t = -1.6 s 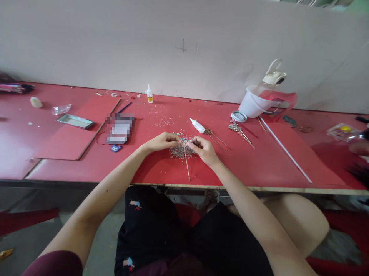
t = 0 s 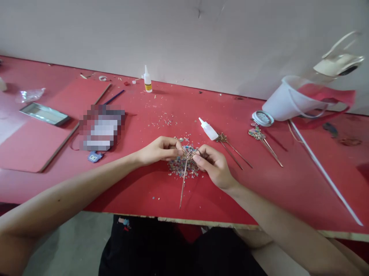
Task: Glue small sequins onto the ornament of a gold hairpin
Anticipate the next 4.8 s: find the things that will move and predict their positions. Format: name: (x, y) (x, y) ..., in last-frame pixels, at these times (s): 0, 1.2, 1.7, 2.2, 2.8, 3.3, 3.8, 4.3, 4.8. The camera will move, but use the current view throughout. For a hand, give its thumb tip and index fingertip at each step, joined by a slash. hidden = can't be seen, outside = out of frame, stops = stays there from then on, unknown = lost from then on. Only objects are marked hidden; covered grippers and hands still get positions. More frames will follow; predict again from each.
right hand: (194, 156)/(201, 163) (196, 156)/(202, 164) (195, 154)/(199, 160) (197, 158)/(195, 155) stops

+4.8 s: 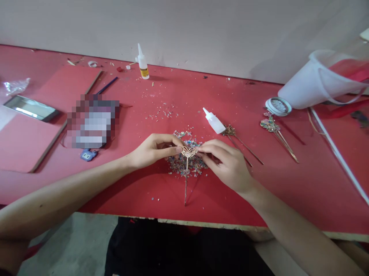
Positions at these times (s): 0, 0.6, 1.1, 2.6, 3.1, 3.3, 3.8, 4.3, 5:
gold hairpin with ornament: (187, 163) (190, 158) (188, 154) (188, 156) (187, 156) (184, 158) (179, 158) stops
left hand: (183, 150)/(185, 152) (182, 145)/(180, 149) (178, 142)/(177, 146) (179, 142)/(177, 148) (178, 141)/(174, 147) (177, 142)/(172, 148) (173, 141)/(170, 147) stops
right hand: (201, 154)/(196, 152) (207, 145)/(205, 145) (209, 141)/(208, 141) (201, 160)/(198, 158) (203, 155)/(198, 152) (198, 165)/(193, 161) (196, 167)/(190, 162) (200, 164)/(195, 162) (197, 163)/(193, 161)

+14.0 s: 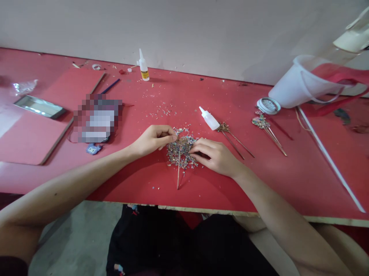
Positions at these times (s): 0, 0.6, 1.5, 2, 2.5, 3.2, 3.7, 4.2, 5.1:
curved metal tweezers: hidden hidden hidden hidden hidden (201, 147) (211, 143) (206, 147) (197, 154)
right hand: (194, 155)/(190, 155) (193, 154)/(189, 155) (197, 149)/(194, 149) (197, 150)/(193, 149) (191, 156)/(187, 155) (196, 147)/(194, 144) (213, 135)/(207, 129) (209, 133)/(203, 132) (188, 153)/(184, 149)

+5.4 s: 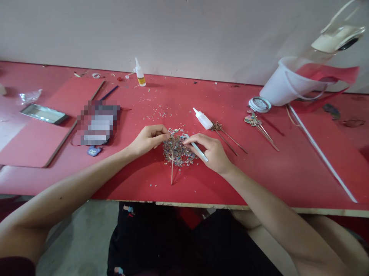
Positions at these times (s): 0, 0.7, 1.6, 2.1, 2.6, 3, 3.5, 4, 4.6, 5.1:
curved metal tweezers: (198, 150) (199, 149) (199, 152) (184, 159) (199, 150) (200, 152) (198, 148) (191, 154) (198, 148) (197, 148)
right hand: (188, 147)/(184, 146) (189, 149)/(186, 146) (187, 146)/(187, 146) (177, 155)/(174, 156) (190, 145)/(185, 145) (190, 147)/(185, 145) (191, 146)/(186, 145) (187, 150)/(181, 153) (195, 145)/(189, 144) (197, 146)/(188, 146)

